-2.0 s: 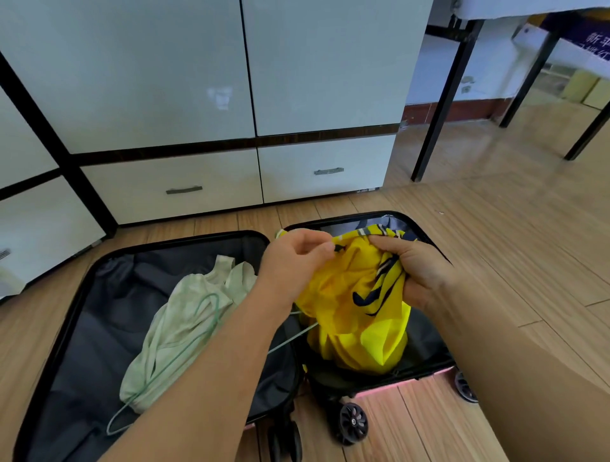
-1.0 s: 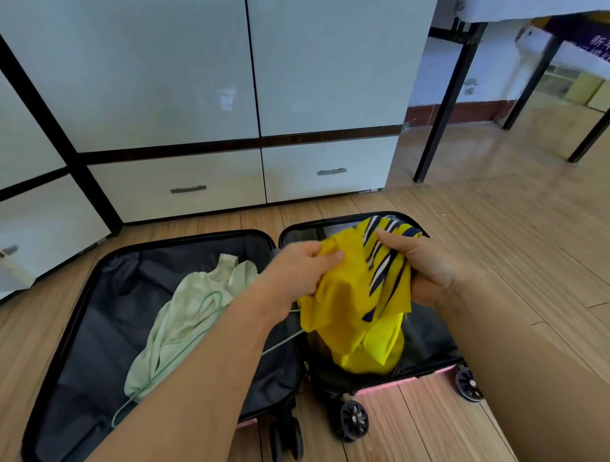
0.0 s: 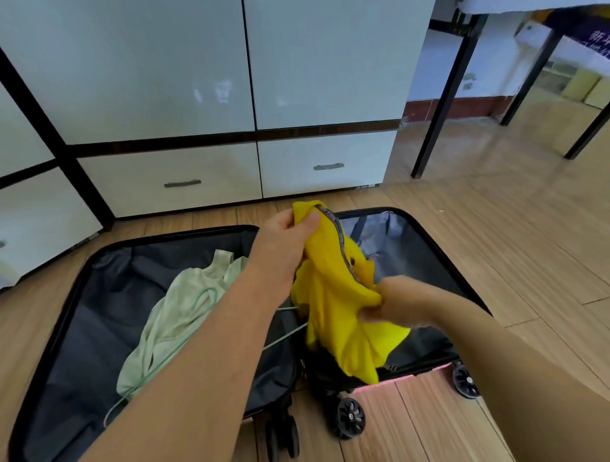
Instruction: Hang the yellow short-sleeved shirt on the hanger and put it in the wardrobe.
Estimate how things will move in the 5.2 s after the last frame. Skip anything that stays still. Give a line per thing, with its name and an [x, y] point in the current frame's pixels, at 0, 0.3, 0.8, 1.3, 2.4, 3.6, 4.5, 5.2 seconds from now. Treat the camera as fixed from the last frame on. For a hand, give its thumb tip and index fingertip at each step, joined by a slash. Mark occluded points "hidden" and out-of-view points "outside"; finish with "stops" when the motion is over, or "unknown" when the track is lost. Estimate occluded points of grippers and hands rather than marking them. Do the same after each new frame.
yellow striped polo shirt: [341, 295] [367, 264] [349, 285] [364, 252] [344, 289] [355, 323] [332, 324] [315, 319]
green wire hanger: [195, 331] [195, 331] [195, 331] [195, 331] [195, 331] [211, 304] [291, 172] [357, 147]
left hand: [320, 214]/[326, 209] [349, 248]/[341, 229] [339, 240]/[338, 241] [348, 212]/[361, 210] [338, 239]/[319, 220] [263, 277]/[268, 292] [317, 283]/[303, 232] [249, 282]/[258, 273]
right hand: [360, 323]/[384, 320] [406, 188]/[390, 192] [336, 287]/[334, 257] [399, 177]/[378, 173] [368, 202]/[330, 242] [340, 246]/[334, 272] [307, 258]/[305, 248] [347, 282]/[343, 279]

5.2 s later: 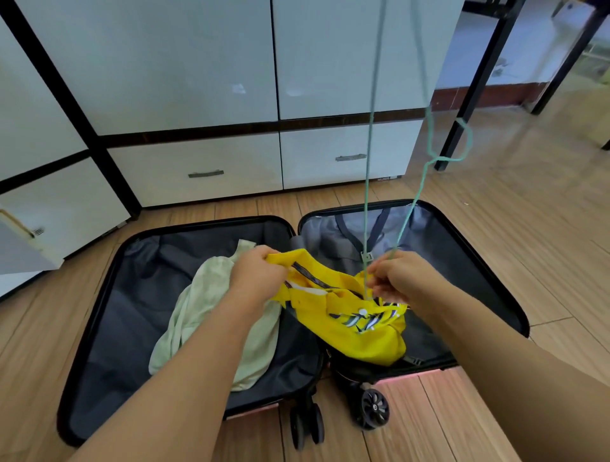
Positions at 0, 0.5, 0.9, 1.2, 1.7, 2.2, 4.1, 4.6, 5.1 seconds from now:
yellow striped polo shirt: [343, 310] [334, 307] [331, 306] [331, 304] [332, 311] [350, 302] [334, 297] [346, 272] [310, 281]
green wire hanger: [400, 133] [324, 293] [330, 293] [326, 298] [396, 239] [388, 258] [323, 240] [321, 238] [293, 208]
left hand: [277, 271]/[286, 263] [271, 267]/[271, 269] [261, 290]/[265, 285] [252, 292]/[252, 290] [238, 269]/[238, 268] [318, 221]/[320, 230] [313, 231]/[336, 232] [320, 223]/[333, 236] [309, 201]/[319, 199]
right hand: [376, 274]/[372, 271] [398, 344]/[403, 341] [324, 357]/[315, 293] [320, 350]/[316, 297] [381, 228]/[385, 233] [348, 237]/[363, 250] [427, 221]/[422, 218] [488, 159]/[471, 169] [378, 200]/[378, 195]

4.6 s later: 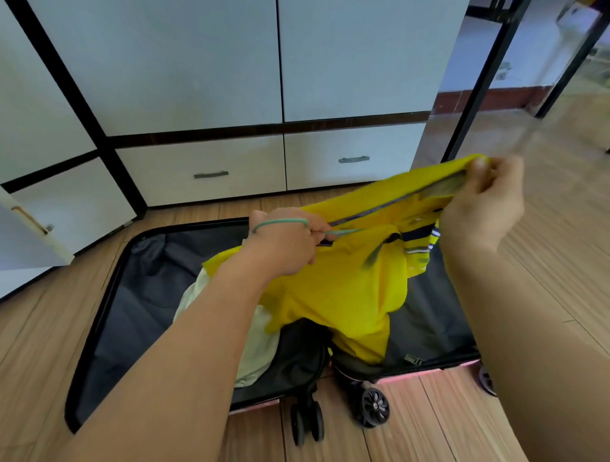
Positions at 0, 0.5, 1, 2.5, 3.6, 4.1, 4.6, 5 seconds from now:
yellow striped polo shirt: [348, 271] [314, 283] [339, 216] hidden hidden hidden hidden hidden
green wire hanger: [324, 236] [302, 217] [278, 93] hidden hidden hidden hidden hidden
left hand: [323, 223]/[336, 236] [313, 201]/[322, 199] [282, 64]/[285, 64] unknown
right hand: [488, 162]/[471, 172] [380, 201]/[380, 196] [346, 72]/[346, 75] unknown

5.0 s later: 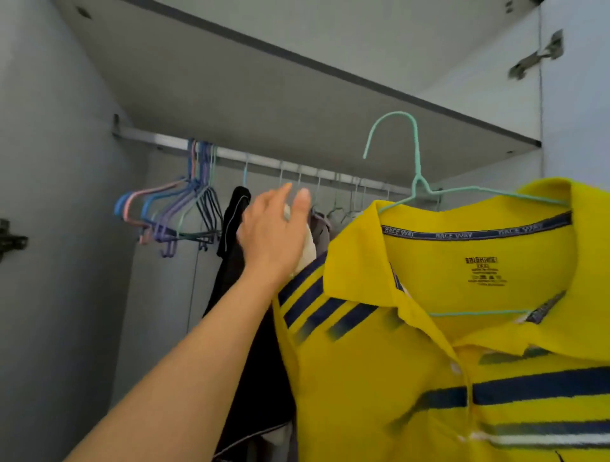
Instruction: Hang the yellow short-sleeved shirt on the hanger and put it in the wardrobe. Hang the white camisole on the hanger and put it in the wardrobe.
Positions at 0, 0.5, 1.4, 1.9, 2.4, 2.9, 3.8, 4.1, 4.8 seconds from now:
yellow striped polo shirt: hidden hidden [231, 271] [202, 282] [192, 302] [198, 304] [198, 304] [198, 304] hidden
green wire hanger: hidden hidden [221, 183] [200, 196] [192, 201] [197, 193] [197, 193] [197, 193] hidden
green wire hanger: [212, 200] [212, 200] [212, 200] [212, 200] [177, 204] [177, 205] [188, 174] [251, 184] outside

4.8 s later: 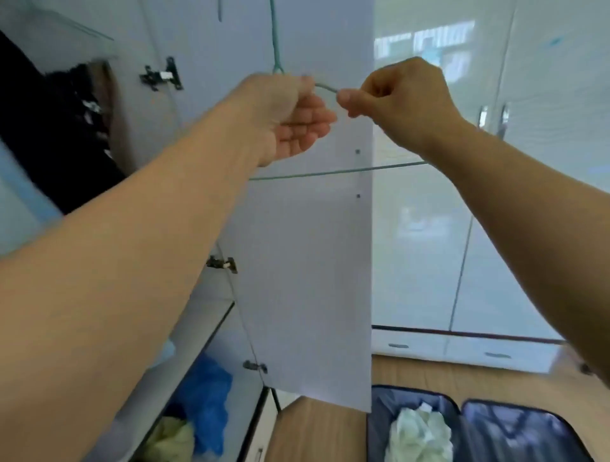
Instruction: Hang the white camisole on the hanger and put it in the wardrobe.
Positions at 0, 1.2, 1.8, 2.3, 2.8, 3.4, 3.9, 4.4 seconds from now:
green wire hanger: [281, 124] [451, 379] [417, 405] [416, 401] [418, 392] [420, 401] [431, 432] [438, 432]
white camisole: [419, 436] [419, 436] [426, 460] [421, 455] [427, 449] [431, 459] outside outside
left hand: [315, 81]/[322, 105] [435, 393]/[441, 399] [417, 427]/[417, 419] [425, 422]/[417, 412] [422, 425]/[428, 410] [410, 432]/[405, 413] [388, 442]/[406, 454] [399, 429]/[414, 436]
right hand: [334, 83]/[349, 112] [480, 383]/[489, 356] [438, 453]/[438, 444] [422, 442]/[418, 441] [435, 436]/[432, 435] [457, 410]/[452, 420] [476, 422]/[474, 418] [466, 425]/[454, 418]

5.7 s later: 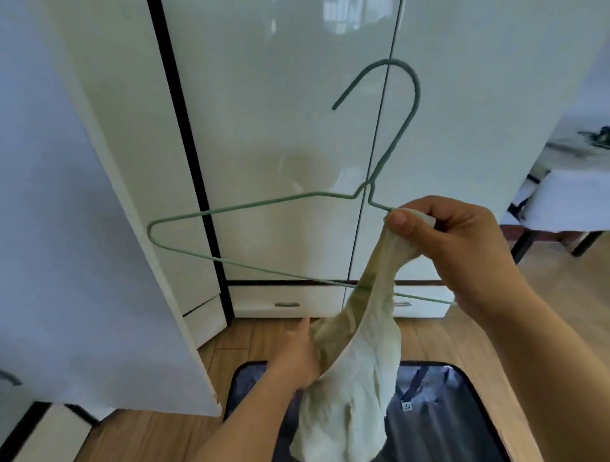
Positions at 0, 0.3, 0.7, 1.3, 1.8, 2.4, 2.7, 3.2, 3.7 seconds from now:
green wire hanger: [353, 233] outside hidden hidden hidden hidden hidden hidden hidden
white camisole: [353, 371] [511, 115] hidden hidden hidden hidden hidden hidden hidden
left hand: [326, 353]/[312, 327] [283, 159]/[284, 145] unknown

